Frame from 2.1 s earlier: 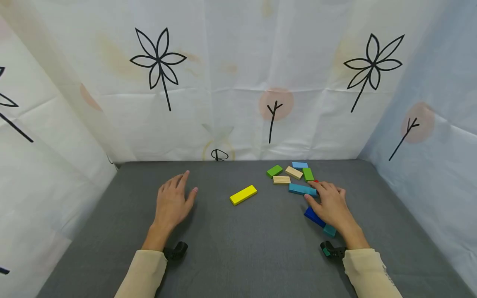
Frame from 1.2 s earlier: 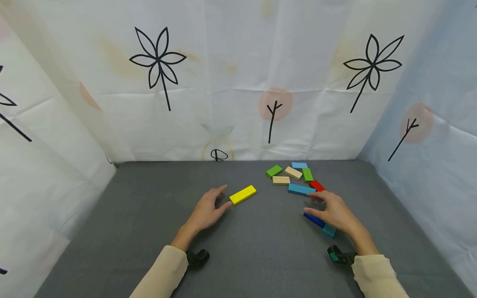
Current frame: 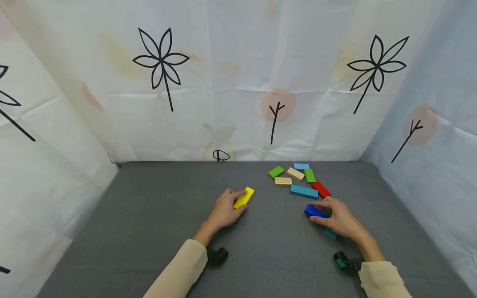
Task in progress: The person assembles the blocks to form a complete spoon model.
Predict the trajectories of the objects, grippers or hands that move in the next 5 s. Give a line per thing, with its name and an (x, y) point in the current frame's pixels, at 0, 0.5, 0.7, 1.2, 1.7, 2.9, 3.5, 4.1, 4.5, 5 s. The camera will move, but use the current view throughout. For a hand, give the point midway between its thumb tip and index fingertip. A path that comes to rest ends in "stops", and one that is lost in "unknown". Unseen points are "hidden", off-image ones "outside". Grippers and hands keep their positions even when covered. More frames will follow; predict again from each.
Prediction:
dark blue block: (316, 213) (301, 207) (295, 204) (279, 197) (271, 195) (247, 185) stops
right hand: (309, 213) (295, 208) (288, 205) (273, 198) (266, 195) (242, 185) (243, 184) (244, 183) (246, 181) (266, 188)

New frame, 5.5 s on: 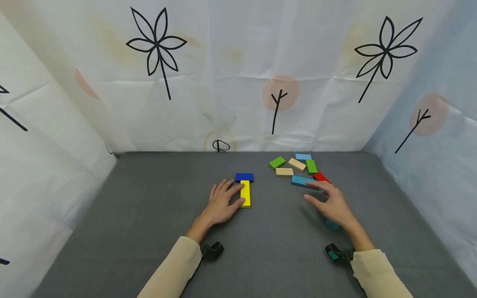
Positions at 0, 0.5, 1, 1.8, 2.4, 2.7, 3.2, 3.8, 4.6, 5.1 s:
teal block: (332, 224) (332, 224) (332, 224) (332, 224) (332, 224) (334, 219) (334, 217) (325, 211) (285, 206) (269, 197)
right hand: (305, 191) (324, 197) (322, 200) (321, 202) (328, 213) (327, 220) (328, 220) (324, 213) (284, 207) (268, 198)

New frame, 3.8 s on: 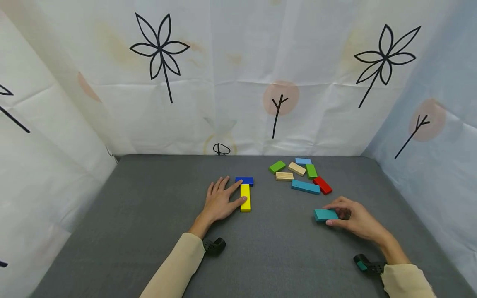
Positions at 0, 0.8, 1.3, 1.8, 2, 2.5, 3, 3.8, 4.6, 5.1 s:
teal block: (326, 215) (285, 209) (270, 200) (268, 201) (268, 201) (268, 201) (267, 199) (260, 210) (247, 220) (247, 221)
right hand: (324, 217) (284, 211) (268, 202) (266, 203) (266, 203) (262, 202) (265, 199) (258, 211) (245, 220) (244, 221)

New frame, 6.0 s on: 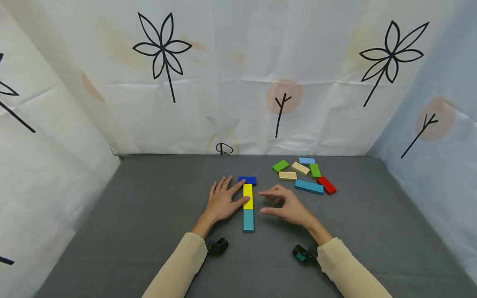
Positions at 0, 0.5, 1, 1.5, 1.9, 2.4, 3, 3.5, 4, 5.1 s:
red block: (326, 185) (326, 185) (326, 185) (327, 185) (329, 186) (327, 186) (325, 187) (325, 188) (326, 184) (274, 202)
right hand: (261, 203) (291, 185) (321, 179) (329, 182) (329, 184) (327, 186) (325, 187) (325, 188) (325, 184) (271, 203)

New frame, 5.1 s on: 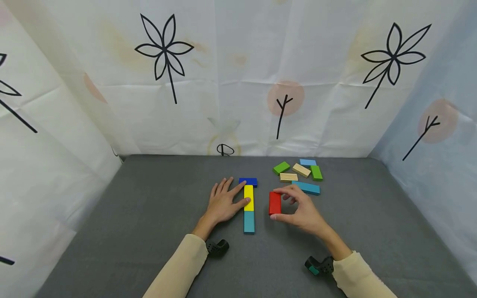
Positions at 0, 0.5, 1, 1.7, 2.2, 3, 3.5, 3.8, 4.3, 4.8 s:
red block: (275, 204) (262, 222) (251, 240) (249, 244) stops
right hand: (272, 205) (258, 223) (247, 240) (244, 246) (243, 247) (242, 249) (242, 249) (242, 249) (242, 249) (255, 223)

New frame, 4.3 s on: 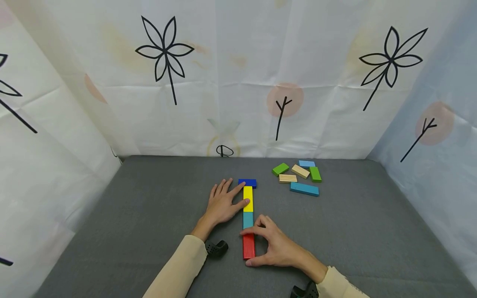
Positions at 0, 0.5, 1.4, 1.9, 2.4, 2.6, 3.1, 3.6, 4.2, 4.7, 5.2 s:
long sky-blue block: (304, 190) (304, 190) (304, 190) (304, 190) (304, 190) (304, 192) (305, 192) (305, 192) (304, 189) (284, 181) (257, 174)
right hand: (241, 249) (255, 224) (313, 188) (313, 189) (312, 191) (310, 193) (311, 194) (311, 194) (309, 190) (288, 182) (261, 176)

